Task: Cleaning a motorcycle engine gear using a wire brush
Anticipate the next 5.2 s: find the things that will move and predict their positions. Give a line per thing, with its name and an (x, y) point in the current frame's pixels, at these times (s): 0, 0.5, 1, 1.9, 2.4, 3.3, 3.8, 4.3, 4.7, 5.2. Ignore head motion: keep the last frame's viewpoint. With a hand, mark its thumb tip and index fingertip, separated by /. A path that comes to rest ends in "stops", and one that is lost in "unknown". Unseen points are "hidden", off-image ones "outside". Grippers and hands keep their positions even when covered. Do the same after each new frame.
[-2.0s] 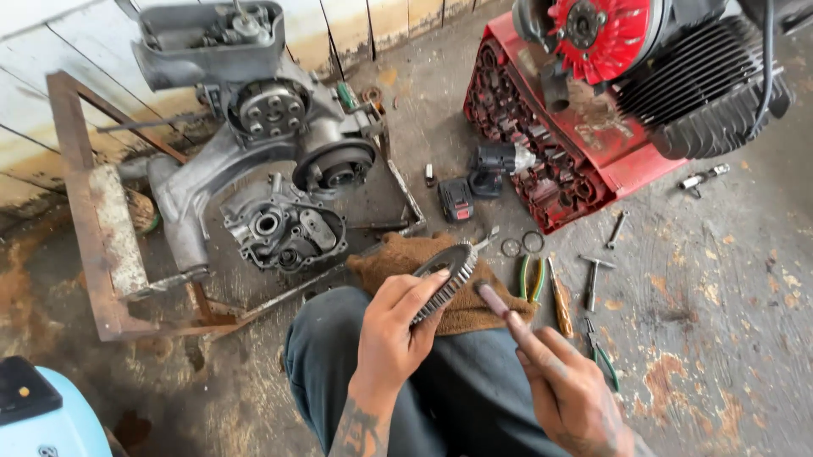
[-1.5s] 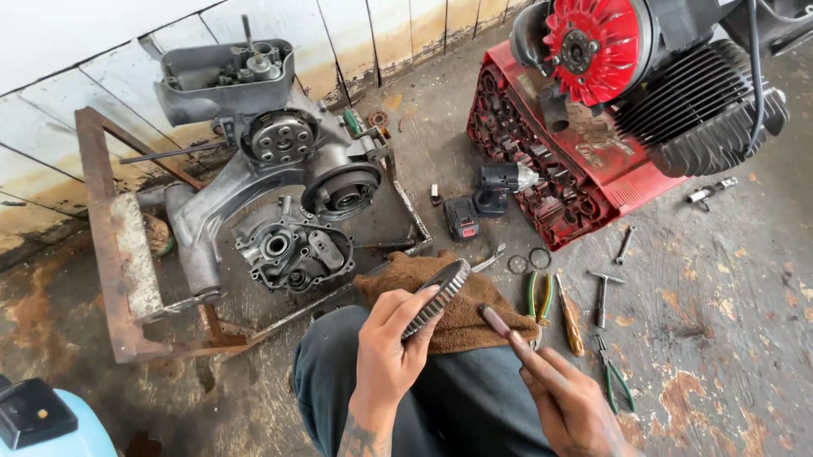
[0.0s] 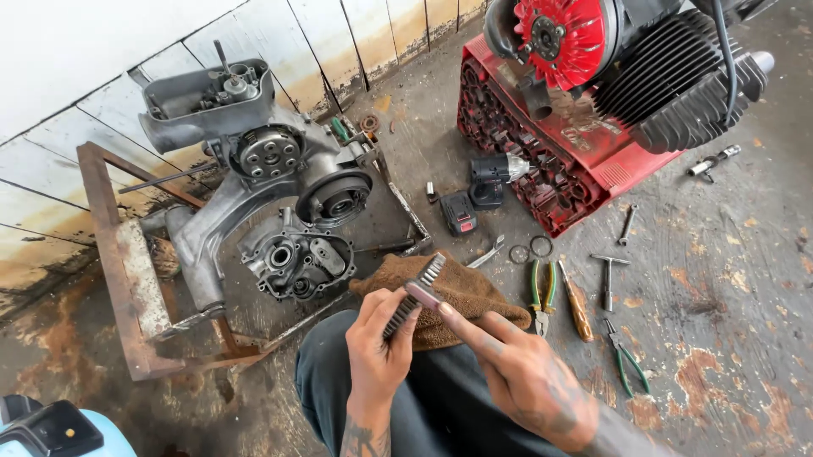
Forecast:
small pink-handled wire brush: (429, 300) (461, 319) (452, 316) (445, 319) (463, 318) (424, 303) (466, 314) (459, 321) (428, 297) (427, 300)
left hand: (419, 312)/(413, 291) (433, 317)/(429, 293) (423, 316)/(420, 288) (428, 316)/(426, 287) (413, 309)/(408, 282) (415, 313)/(411, 293) (411, 314)/(407, 289) (425, 315)/(421, 289) (416, 320)/(410, 297) (420, 320)/(411, 297)
right hand: (484, 358)/(446, 309) (509, 373)/(475, 327) (505, 372)/(470, 326) (498, 373)/(463, 328) (514, 373)/(477, 326) (487, 364)/(445, 314) (522, 372)/(484, 330) (516, 375)/(479, 330) (485, 355)/(447, 305) (491, 367)/(447, 309)

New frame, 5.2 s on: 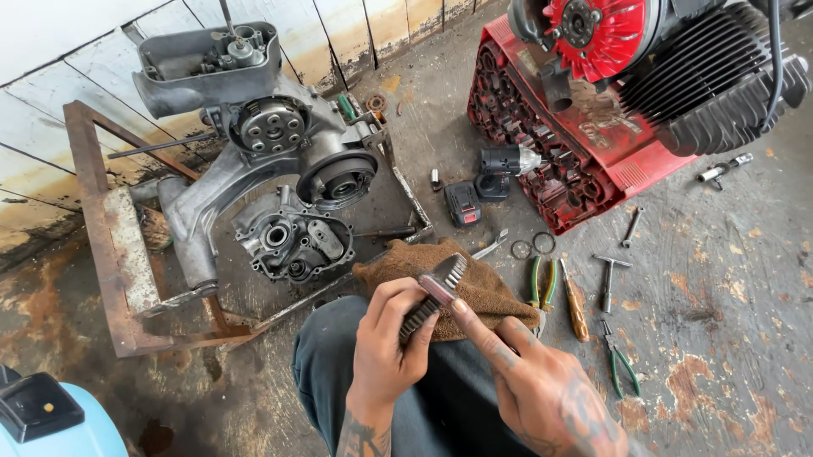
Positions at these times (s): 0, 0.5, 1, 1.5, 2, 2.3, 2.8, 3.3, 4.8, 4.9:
round toothed metal gear: (433, 292) (432, 290) (417, 290) (450, 299) (443, 289) (439, 292) (445, 291) (436, 291) stops
small pink-handled wire brush: (441, 293) (469, 299) (489, 312) (469, 303) (501, 313) (473, 314) (455, 295) (461, 301) (451, 299) (444, 297)
left hand: (434, 314)/(427, 290) (433, 312)/(430, 289) (415, 306)/(412, 286) (457, 330)/(458, 304) (441, 311)/(437, 289) (441, 317)/(434, 291) (446, 311)/(437, 294) (435, 313)/(425, 292) (433, 313)/(424, 296) (429, 309)/(418, 291)
right hand: (502, 367)/(462, 305) (519, 365)/(488, 310) (536, 374)/(504, 325) (526, 371)/(489, 316) (540, 370)/(517, 322) (529, 379)/(493, 329) (518, 368)/(478, 311) (519, 366)/(483, 311) (506, 365)/(472, 312) (500, 361)/(465, 310)

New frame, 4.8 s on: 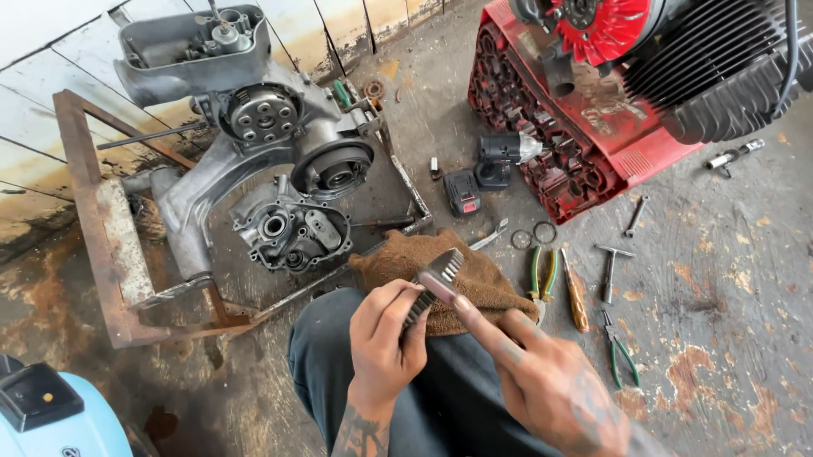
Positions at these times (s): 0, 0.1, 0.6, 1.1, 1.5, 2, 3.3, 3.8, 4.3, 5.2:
round toothed metal gear: (432, 284) (427, 285) (434, 280) (436, 282) (432, 282) (451, 283) (445, 283) (439, 284) (430, 285) (424, 289)
small pink-handled wire brush: (443, 292) (436, 290) (497, 299) (439, 284) (506, 313) (459, 294) (487, 309) (501, 321) (474, 316) (477, 298)
left hand: (425, 306)/(415, 288) (421, 302)/(409, 284) (427, 296)/(419, 279) (432, 300)/(422, 279) (426, 300)/(417, 286) (454, 307)/(445, 285) (445, 309)/(438, 287) (435, 306)/(429, 287) (427, 302)/(419, 284) (418, 308)/(408, 287)
right hand: (499, 358)/(464, 304) (493, 354)/(457, 302) (536, 357)/(513, 310) (503, 355)/(459, 296) (547, 370)/(522, 325) (519, 361)/(481, 309) (545, 373)/(508, 321) (547, 382)/(519, 339) (530, 374)/(493, 326) (518, 354)/(496, 309)

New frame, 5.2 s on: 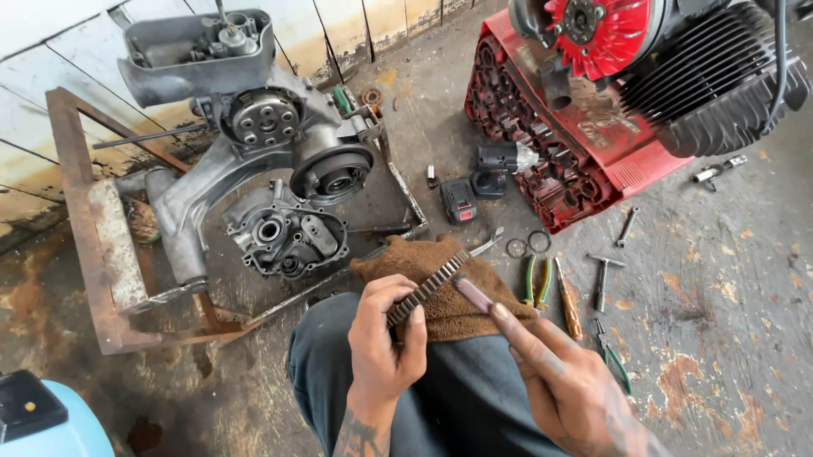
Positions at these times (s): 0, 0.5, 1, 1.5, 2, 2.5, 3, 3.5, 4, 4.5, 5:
round toothed metal gear: (426, 288) (455, 286) (443, 281) (443, 280) (441, 285) (442, 287) (441, 288) (450, 287) (443, 285) (448, 284) (456, 286)
small pink-handled wire brush: (479, 298) (452, 281) (479, 291) (510, 302) (504, 307) (501, 319) (506, 313) (462, 295) (497, 306) (491, 309) (501, 305)
left hand: (419, 308)/(410, 287) (460, 311)/(453, 289) (450, 307)/(443, 282) (441, 302)/(434, 280) (442, 302)/(434, 280) (441, 301)/(433, 279) (441, 308)/(432, 287) (447, 310)/(437, 288) (444, 304)/(437, 285) (448, 305)/(441, 282) (460, 315)/(461, 288)
right hand: (520, 355)/(498, 309) (515, 353)/(473, 295) (536, 359)/(501, 305) (553, 368)/(528, 325) (549, 366)/(519, 321) (547, 378)/(516, 336) (551, 376)/(523, 331) (516, 362)/(484, 310) (531, 365)/(510, 319) stops

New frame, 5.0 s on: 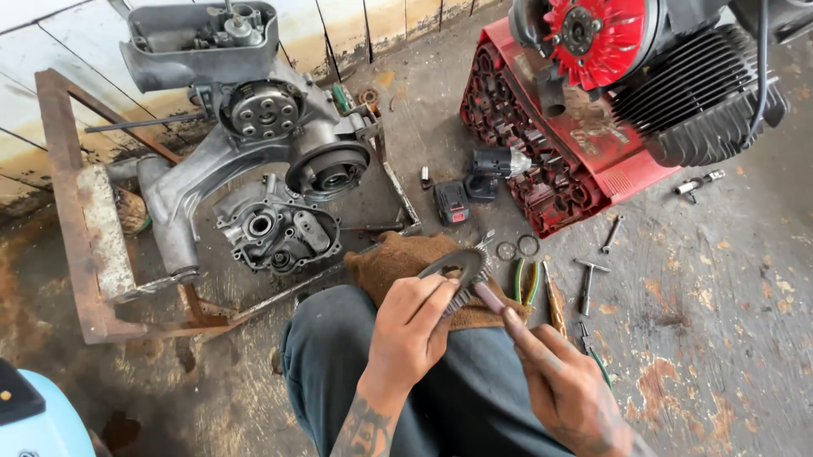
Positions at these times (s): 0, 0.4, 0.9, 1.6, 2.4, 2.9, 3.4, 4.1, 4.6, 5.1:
round toothed metal gear: (451, 279) (457, 282) (442, 287) (450, 282) (454, 283) (449, 290) (455, 287) (441, 287) (419, 280) (431, 281)
small pink-handled wire brush: (493, 301) (474, 298) (500, 315) (473, 301) (470, 302) (483, 313) (468, 296) (471, 311) (481, 328) (433, 286)
left hand: (453, 309)/(456, 281) (458, 309)/(456, 288) (437, 313)/(434, 280) (459, 309)/(454, 287) (459, 309)/(457, 286) (451, 307)/(450, 282) (460, 314)/(460, 291) (443, 307)/(440, 282) (423, 296)/(419, 275) (433, 301)/(427, 283)
right hand: (524, 355)/(504, 314) (512, 357)/(493, 320) (536, 369)/(516, 330) (518, 360)/(491, 317) (521, 362)/(490, 317) (523, 369)/(502, 326) (518, 364)/(487, 313) (519, 371)/(491, 322) (523, 381)/(499, 335) (489, 360)/(458, 297)

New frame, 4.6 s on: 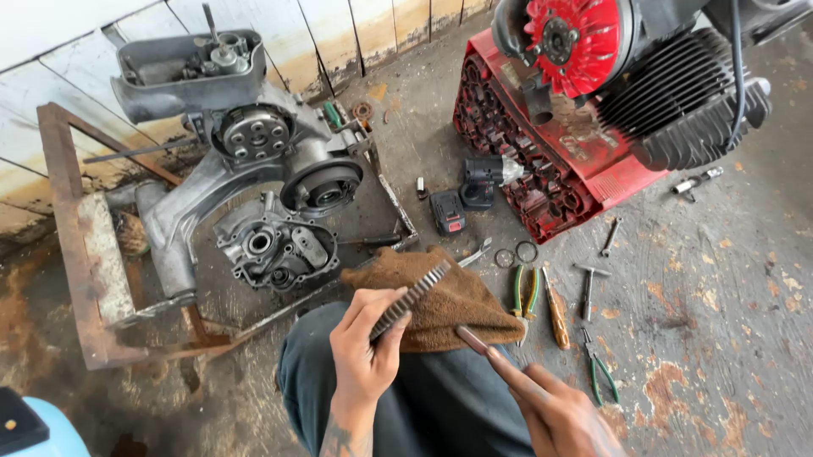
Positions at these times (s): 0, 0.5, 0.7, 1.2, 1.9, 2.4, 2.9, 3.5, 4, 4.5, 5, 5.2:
round toothed metal gear: (410, 298) (422, 298) (412, 295) (420, 300) (418, 303) (413, 310) (434, 310) (438, 305) (435, 304) (431, 302) (417, 303) (414, 296)
small pink-handled wire brush: (476, 343) (425, 303) (440, 330) (424, 311) (423, 318) (495, 333) (483, 344) (464, 334) (457, 324) (456, 328) (468, 330) (428, 303)
left hand: (414, 314)/(410, 293) (425, 318)/(418, 301) (411, 311)/(405, 292) (420, 321)/(412, 302) (418, 321)/(411, 303) (409, 332)/(409, 302) (442, 331)/(440, 306) (444, 329)/(441, 299) (444, 328)/(437, 303) (436, 325)/(432, 300) (423, 317)/(415, 293) (420, 310)/(411, 290)
right hand: (519, 396)/(494, 351) (483, 377)/(449, 314) (493, 394)/(462, 339) (492, 387)/(449, 325) (491, 396)/(446, 339) (532, 392)/(516, 350) (522, 401)/(502, 358) (512, 397)/(482, 356) (510, 391)/(478, 350) (511, 391)/(475, 349) (521, 397)/(486, 349) (483, 366)/(445, 311)

